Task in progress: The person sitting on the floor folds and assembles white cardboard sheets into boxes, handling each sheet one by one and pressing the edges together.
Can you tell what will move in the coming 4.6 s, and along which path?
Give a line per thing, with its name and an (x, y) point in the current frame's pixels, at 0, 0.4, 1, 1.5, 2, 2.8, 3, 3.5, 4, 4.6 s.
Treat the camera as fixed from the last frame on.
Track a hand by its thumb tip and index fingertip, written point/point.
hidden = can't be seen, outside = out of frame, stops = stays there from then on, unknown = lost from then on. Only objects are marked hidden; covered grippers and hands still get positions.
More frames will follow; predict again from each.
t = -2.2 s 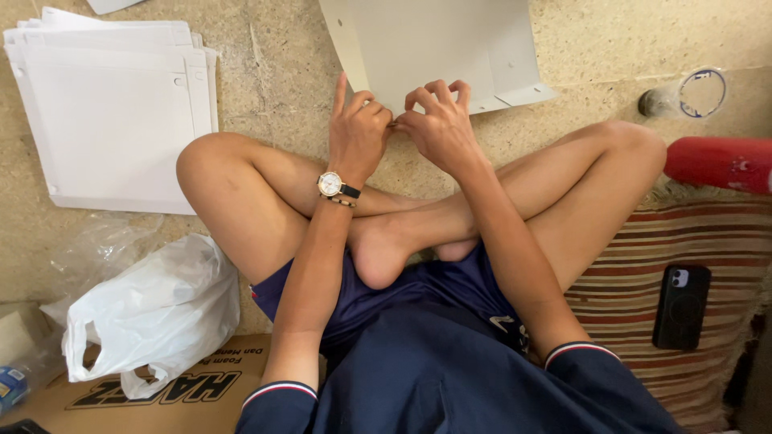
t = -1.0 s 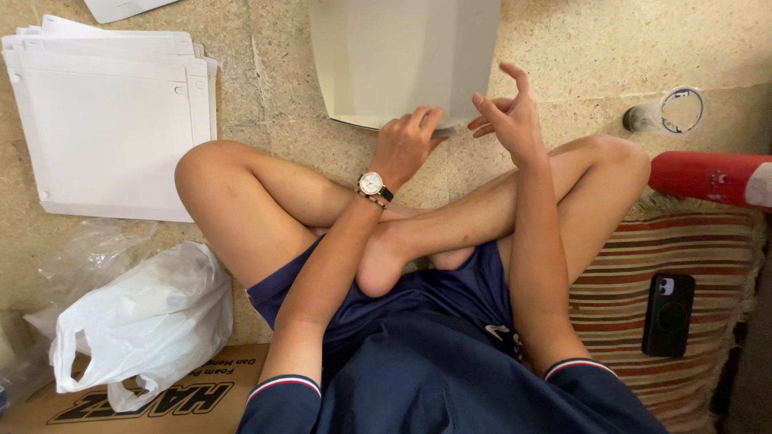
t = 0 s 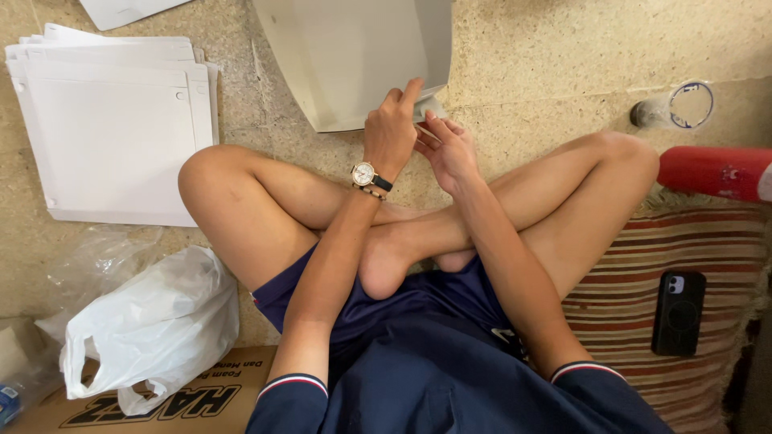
grey-white folding cardboard box: (359, 54) (353, 55) (358, 53) (388, 51) (391, 60) (371, 64) (369, 63) (364, 61) (354, 58) (352, 60)
left hand: (406, 105)/(420, 87) (399, 113)/(418, 102) (423, 122)/(428, 108) (414, 133)/(405, 141) (372, 144)/(378, 118) (435, 133)/(442, 84) (429, 129)/(432, 77) stops
right hand: (428, 113)/(429, 124) (426, 112)/(424, 114) (441, 102)/(422, 118) (483, 77)/(479, 93) (483, 101)/(504, 85) (474, 89)/(474, 83) (462, 106)/(475, 94) (444, 112)/(447, 100) (433, 110)/(442, 90) (429, 114)/(438, 88)

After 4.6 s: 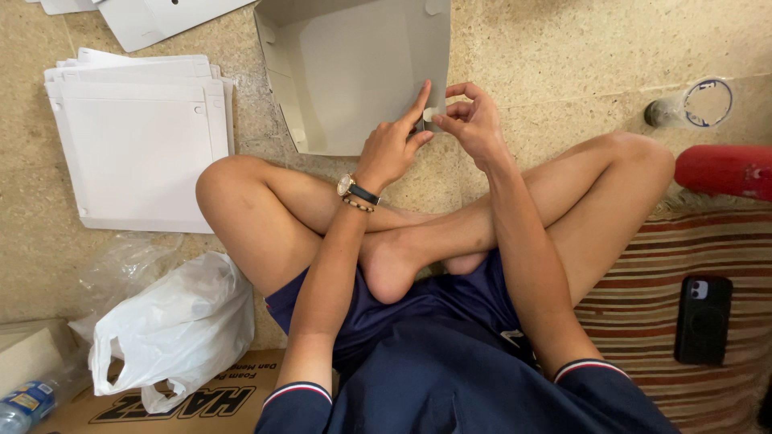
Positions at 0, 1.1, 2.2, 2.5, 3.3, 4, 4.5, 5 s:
grey-white folding cardboard box: (356, 70) (351, 70) (377, 80) (379, 81) (385, 82) (389, 84) (388, 82) (392, 74)
left hand: (432, 133)/(429, 82) (431, 134)/(423, 128) (405, 180)/(398, 165) (403, 184)/(401, 159) (436, 183)/(425, 169) (438, 182)/(431, 174) (429, 180)/(421, 172) (433, 176)/(432, 172)
right hand: (433, 120)/(441, 94) (430, 114)/(440, 99) (482, 58)/(483, 51) (487, 53)/(489, 52) (471, 73)/(492, 36) (472, 73)/(496, 43) (471, 87)/(487, 60) (477, 77)/(487, 55)

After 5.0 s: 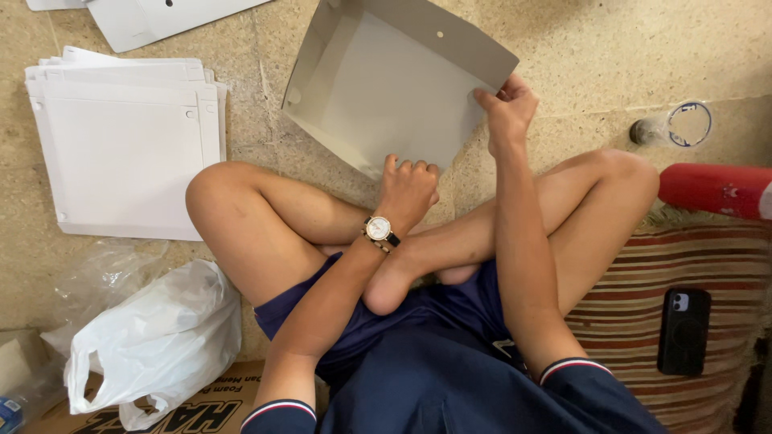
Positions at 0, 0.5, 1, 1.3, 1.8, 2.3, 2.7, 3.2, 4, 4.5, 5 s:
grey-white folding cardboard box: (391, 87) (397, 89) (376, 90) (370, 91) (367, 87) (367, 85) (355, 86) (341, 85) stops
left hand: (429, 188)/(428, 184) (437, 192)/(436, 187) (431, 182)/(436, 182) (434, 179)/(425, 174) (437, 155)/(424, 163) (427, 133)/(416, 143) (428, 126)/(414, 108) (405, 116)/(406, 64) (425, 110)/(399, 119) (418, 102)/(390, 136) (406, 153)/(397, 114)
right hand: (474, 92)/(484, 72) (481, 88)/(500, 77) (433, 96)/(456, 66) (430, 109)/(455, 101) (435, 102)/(439, 94) (465, 97)/(494, 68) (422, 78)/(425, 82) (440, 88)/(432, 67) (412, 137)/(419, 120) (406, 141)/(414, 122) (407, 131)/(421, 114)

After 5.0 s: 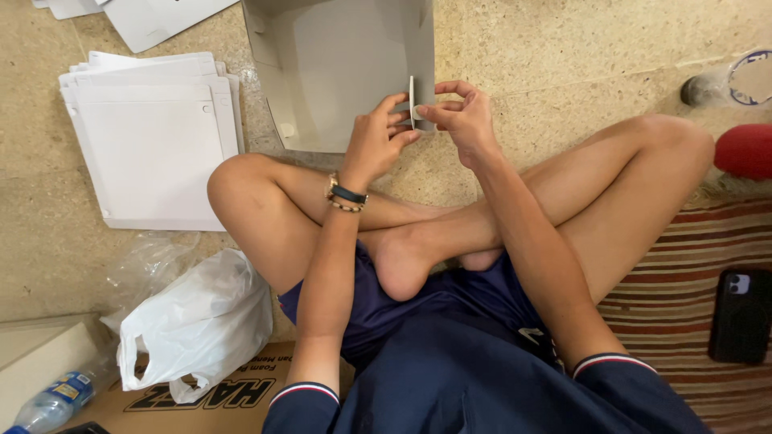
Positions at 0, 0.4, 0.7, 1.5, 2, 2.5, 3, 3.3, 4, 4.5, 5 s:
left hand: (417, 136)/(406, 94) (420, 130)/(414, 97) (418, 132)/(421, 100) (419, 131)/(411, 102) (426, 121)/(420, 109) (416, 111)/(411, 120) (411, 106)/(410, 118) (412, 106)/(409, 109) (414, 104)/(415, 105) (414, 103)/(414, 110) (415, 102)/(411, 114)

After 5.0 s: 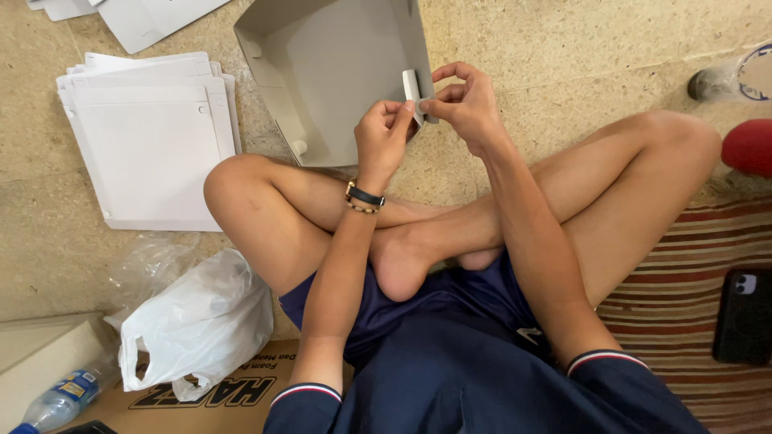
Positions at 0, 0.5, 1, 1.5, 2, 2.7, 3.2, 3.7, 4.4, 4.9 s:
grey-white folding cardboard box: (334, 72) (337, 72) (331, 75) (329, 75) (408, 60) (435, 61) (436, 61) (436, 61) (435, 60) (433, 55)
left hand: (410, 103)/(407, 115) (403, 105)/(402, 122) (404, 105)/(405, 123) (408, 104)/(408, 99) (427, 159)/(435, 118) (398, 143)/(386, 128) (398, 136)/(388, 130) (401, 135)/(394, 127) (388, 120)/(393, 127) (382, 118)/(392, 131)
right hand: (421, 104)/(432, 84) (419, 108)/(431, 87) (414, 109)/(423, 89) (424, 109)/(428, 97) (451, 122)/(441, 101) (409, 144)/(407, 125) (411, 143)/(408, 125) (412, 135)/(410, 129) (403, 127)/(411, 132) (398, 125)/(408, 126)

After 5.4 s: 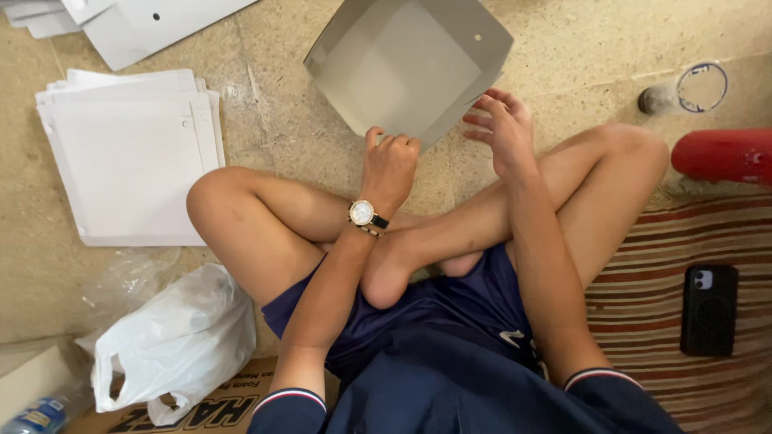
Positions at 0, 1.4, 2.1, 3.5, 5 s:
grey-white folding cardboard box: (404, 66) (376, 76) (379, 76) (368, 57) (380, 75)
left hand: (408, 155)/(412, 155) (443, 95)/(458, 63) (444, 98)/(458, 69) (432, 123)/(453, 95) (401, 150)/(396, 155)
right hand: (483, 98)/(484, 92) (473, 91)/(464, 89) (469, 84)/(459, 84) (453, 112)/(457, 82) (408, 136)/(408, 135)

